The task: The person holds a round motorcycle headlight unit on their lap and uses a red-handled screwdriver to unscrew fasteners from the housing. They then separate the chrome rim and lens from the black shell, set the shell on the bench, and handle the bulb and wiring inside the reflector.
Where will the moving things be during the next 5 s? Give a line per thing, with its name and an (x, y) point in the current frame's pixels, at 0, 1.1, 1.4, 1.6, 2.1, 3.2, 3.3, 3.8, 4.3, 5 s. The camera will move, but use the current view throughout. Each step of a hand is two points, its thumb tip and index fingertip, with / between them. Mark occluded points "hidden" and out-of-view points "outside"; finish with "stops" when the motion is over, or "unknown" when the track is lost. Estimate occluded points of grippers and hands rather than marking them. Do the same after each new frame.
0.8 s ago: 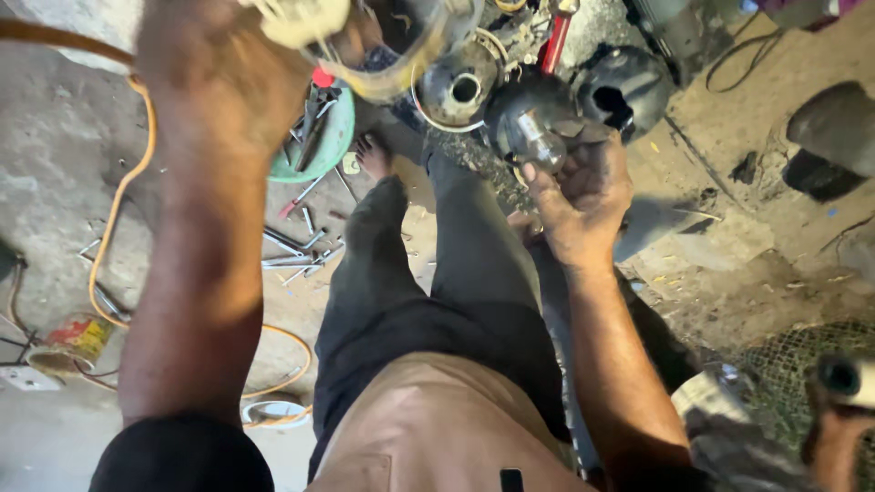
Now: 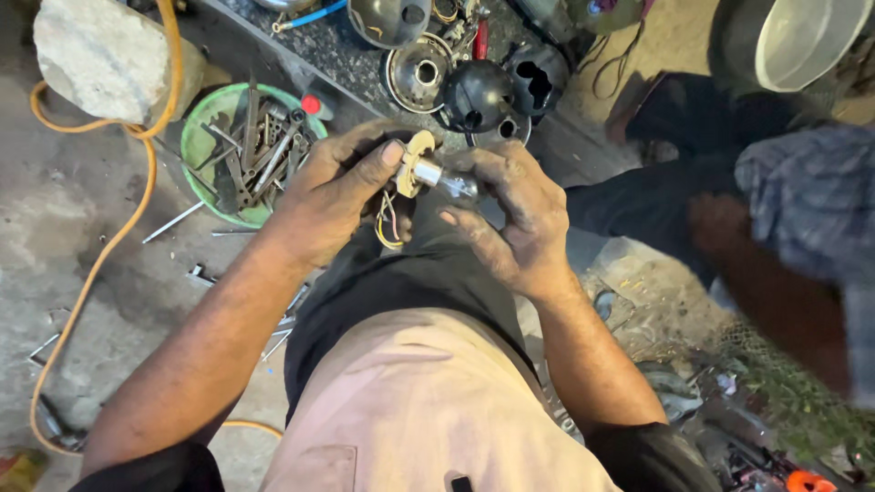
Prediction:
small glass headlight bulb: (448, 182) (396, 238) (393, 231) (393, 224) hidden hidden hidden hidden hidden hidden
white bulb socket with wires: (413, 164) (364, 236) (361, 229) (369, 227) (478, 259) (454, 262) (446, 262) (438, 251) (416, 262) (429, 217)
left hand: (393, 150)/(422, 138) (342, 243)/(368, 200) (344, 243)/(359, 194) (374, 258)/(367, 195) (478, 342)/(433, 268) (450, 332)/(404, 261) (444, 335)/(403, 252) (427, 322)/(374, 243) (432, 326)/(392, 253) (404, 250)/(391, 221)
right hand: (444, 211)/(460, 161) (382, 252)/(401, 226) (383, 243)/(395, 228) (408, 226)/(405, 230) (504, 212)/(452, 213) (513, 235)/(466, 223) (510, 235)/(466, 221) (537, 224)/(480, 197) (456, 220)/(439, 233) (480, 171)/(472, 186)

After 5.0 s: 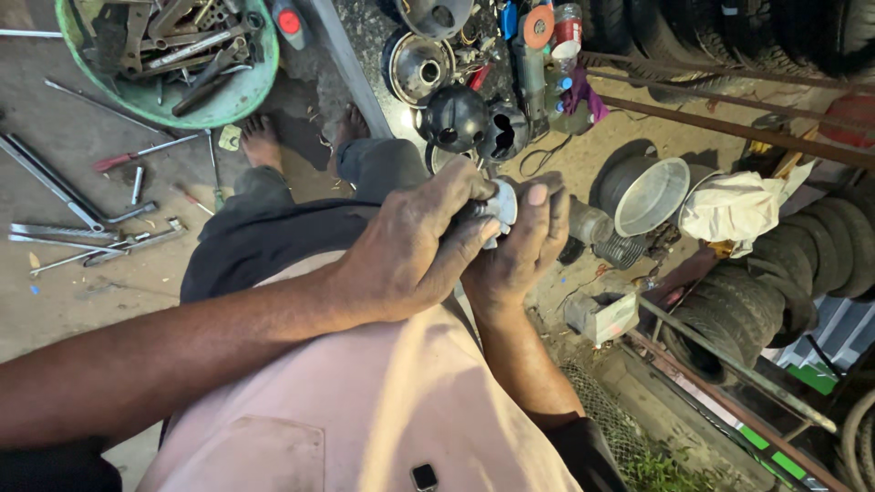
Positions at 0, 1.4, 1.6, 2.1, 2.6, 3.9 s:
white bulb socket with wires: (496, 209) (517, 220) (517, 223) (521, 237) (508, 236) (492, 257)
left hand: (490, 228)/(485, 198) (507, 247)/(504, 214) (507, 250)/(506, 217) (486, 257)/(502, 191) (489, 269)/(514, 194) (501, 306)/(519, 220)
right hand: (545, 194)/(518, 201) (551, 206)/(532, 190) (554, 206)/(532, 196) (566, 212)/(530, 198) (557, 196)/(521, 185) (513, 202)/(484, 196)

